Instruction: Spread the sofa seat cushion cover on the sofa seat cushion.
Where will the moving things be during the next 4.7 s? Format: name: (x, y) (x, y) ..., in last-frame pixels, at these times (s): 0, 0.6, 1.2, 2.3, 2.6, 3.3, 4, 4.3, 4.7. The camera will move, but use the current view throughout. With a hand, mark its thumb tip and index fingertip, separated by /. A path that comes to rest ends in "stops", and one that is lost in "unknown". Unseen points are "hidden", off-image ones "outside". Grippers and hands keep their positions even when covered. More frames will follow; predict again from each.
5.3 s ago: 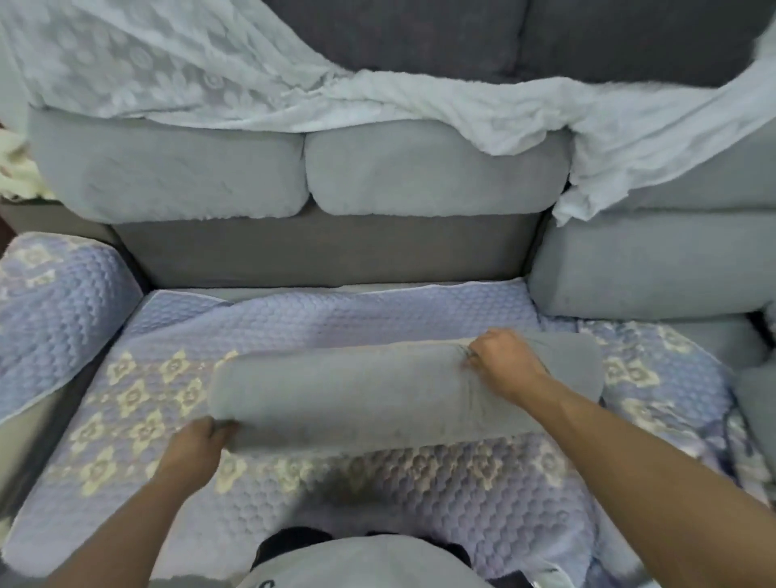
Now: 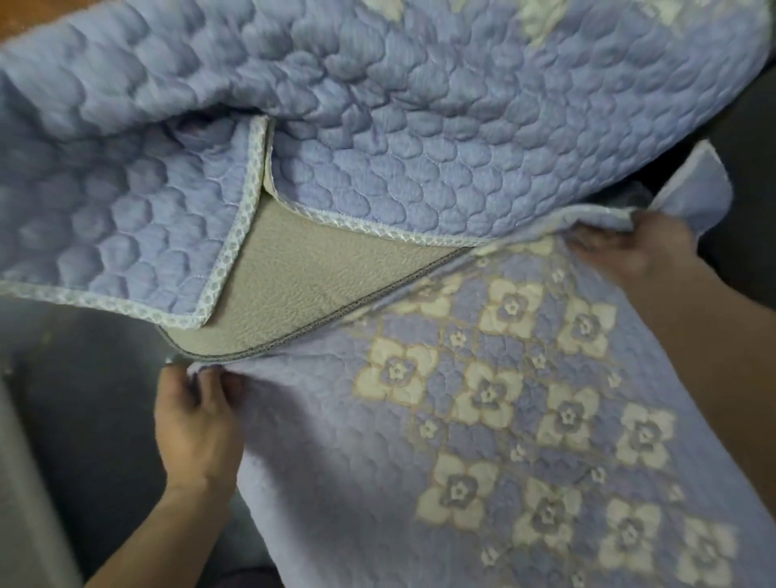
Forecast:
large purple quilted floral seat cover: (509, 424) (514, 436) (488, 440) (482, 433) (529, 411) (566, 325) (579, 321) (679, 371) (672, 395)
left hand: (210, 365)/(221, 368) (301, 397)/(277, 340) (322, 332)/(306, 346) (271, 370)/(261, 368) (463, 313)/(436, 274) (579, 220)/(533, 202) (556, 222)/(526, 225) (615, 265)/(609, 236) (717, 270)/(675, 259)
right hand: (625, 218)/(592, 213) (448, 324)/(439, 288) (397, 296)/(409, 289) (395, 286)/(399, 276) (538, 293)/(547, 257) (598, 179)/(585, 182) (624, 190)/(617, 181) (771, 389)/outside (774, 389)/(753, 404)

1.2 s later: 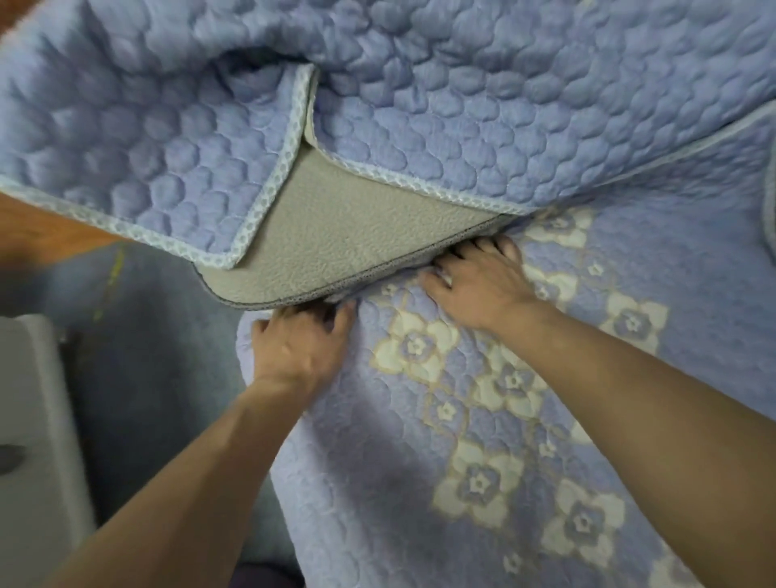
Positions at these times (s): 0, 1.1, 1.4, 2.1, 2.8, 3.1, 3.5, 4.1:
large purple quilted floral seat cover: (521, 424) (516, 417) (587, 399) (639, 307) (662, 299) outside outside outside
left hand: (349, 299)/(333, 318) (297, 332)/(287, 334) (497, 291)/(470, 253) (629, 206)/(577, 191) (602, 209)/(569, 213) (671, 254)/(664, 224) outside/(742, 259) (698, 533)/(702, 476)
right hand: (428, 269)/(441, 269) (427, 262)/(432, 256) (581, 277)/(592, 242) (651, 167)/(635, 174) (682, 178)/(673, 172) outside outside outside

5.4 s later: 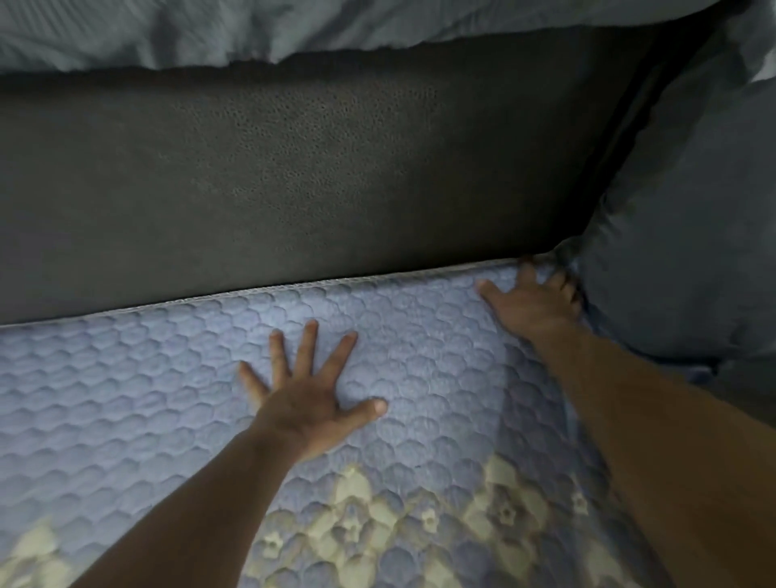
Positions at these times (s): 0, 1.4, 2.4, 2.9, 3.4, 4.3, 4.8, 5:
large purple quilted floral seat cover: (364, 467) outside stops

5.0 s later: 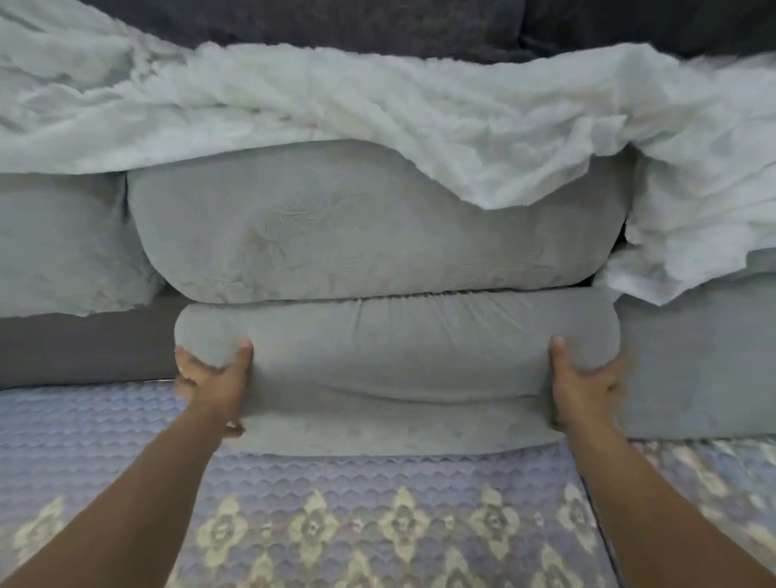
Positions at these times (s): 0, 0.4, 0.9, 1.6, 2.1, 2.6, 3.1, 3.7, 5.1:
long gray back cushion: (398, 373) (402, 370) (391, 368) (392, 384) (400, 380) (409, 374) (399, 368) (412, 366) (406, 375)
left hand: (252, 337)/(184, 341) (281, 310)/(203, 312) (271, 306)/(210, 311) (442, 316)/(409, 290) (442, 312)/(405, 286) (420, 338)/(404, 297) (338, 333)/(326, 310) (204, 353)/(227, 363) outside
right hand: (557, 336)/(619, 358) (534, 309)/(597, 329) (386, 376)/(387, 332) (468, 317)/(488, 298) (457, 333)/(476, 302) (511, 310)/(527, 298) (457, 319)/(480, 299) (461, 375)/(488, 338) unknown

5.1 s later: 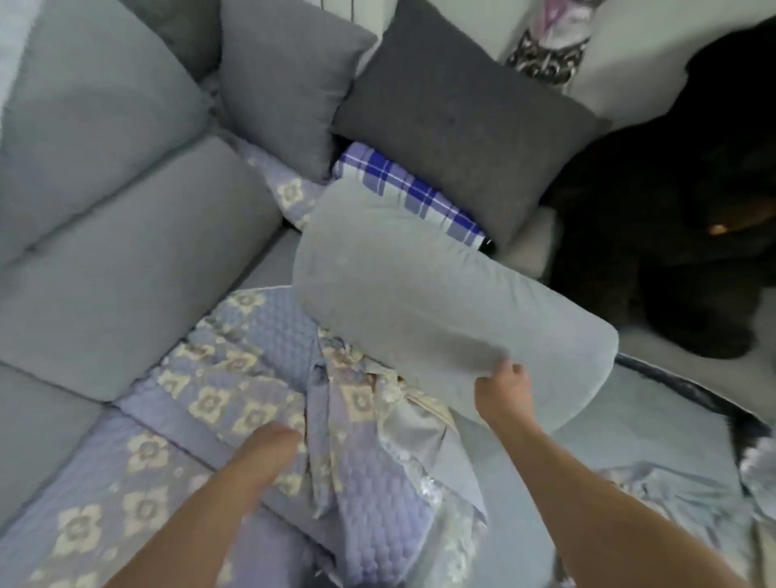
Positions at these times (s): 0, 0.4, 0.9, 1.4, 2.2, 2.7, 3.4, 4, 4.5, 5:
long gray back cushion: (449, 303) (457, 307) (447, 329) (419, 376) hidden hidden hidden hidden hidden outside
left hand: (302, 437)/(296, 447) (447, 331)/(437, 323) (310, 423)/(313, 432) outside unknown
right hand: (490, 387)/(501, 369) (502, 269)/(512, 258) (477, 284)/(482, 279) (362, 294)/(354, 288) unknown

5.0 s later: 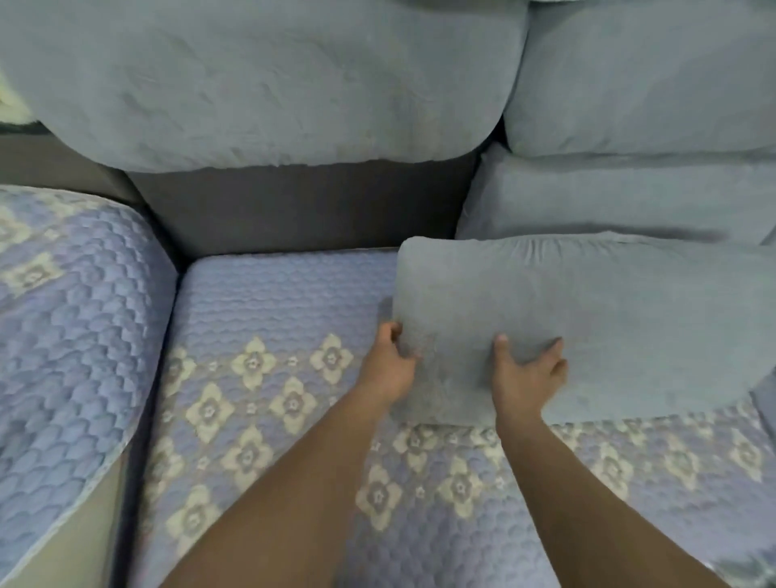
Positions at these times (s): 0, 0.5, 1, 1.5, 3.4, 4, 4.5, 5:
long gray back cushion: (582, 330) (456, 358) stops
small purple quilted floral armrest cover: (67, 339) (67, 339) outside outside outside outside outside outside
left hand: (421, 352)/(408, 332) (97, 562)/(86, 526) outside outside outside outside outside outside
right hand: (503, 339)/(559, 346) (257, 412)/(259, 412) (99, 440)/(106, 441) (198, 454)/(190, 452) outside outside outside (55, 226)/(83, 205)

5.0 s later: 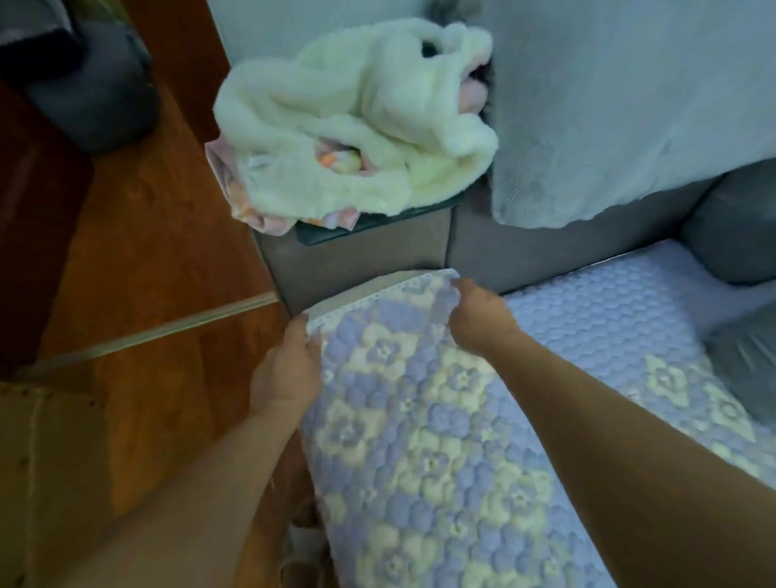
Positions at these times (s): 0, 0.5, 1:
small purple quilted floral armrest cover: (443, 461) (418, 410) (402, 405)
left hand: (314, 333)/(304, 317) (286, 319)/(280, 329) (316, 327)/(313, 306)
right hand: (458, 310)/(457, 281) (459, 268)/(467, 262) (404, 278)/(411, 275)

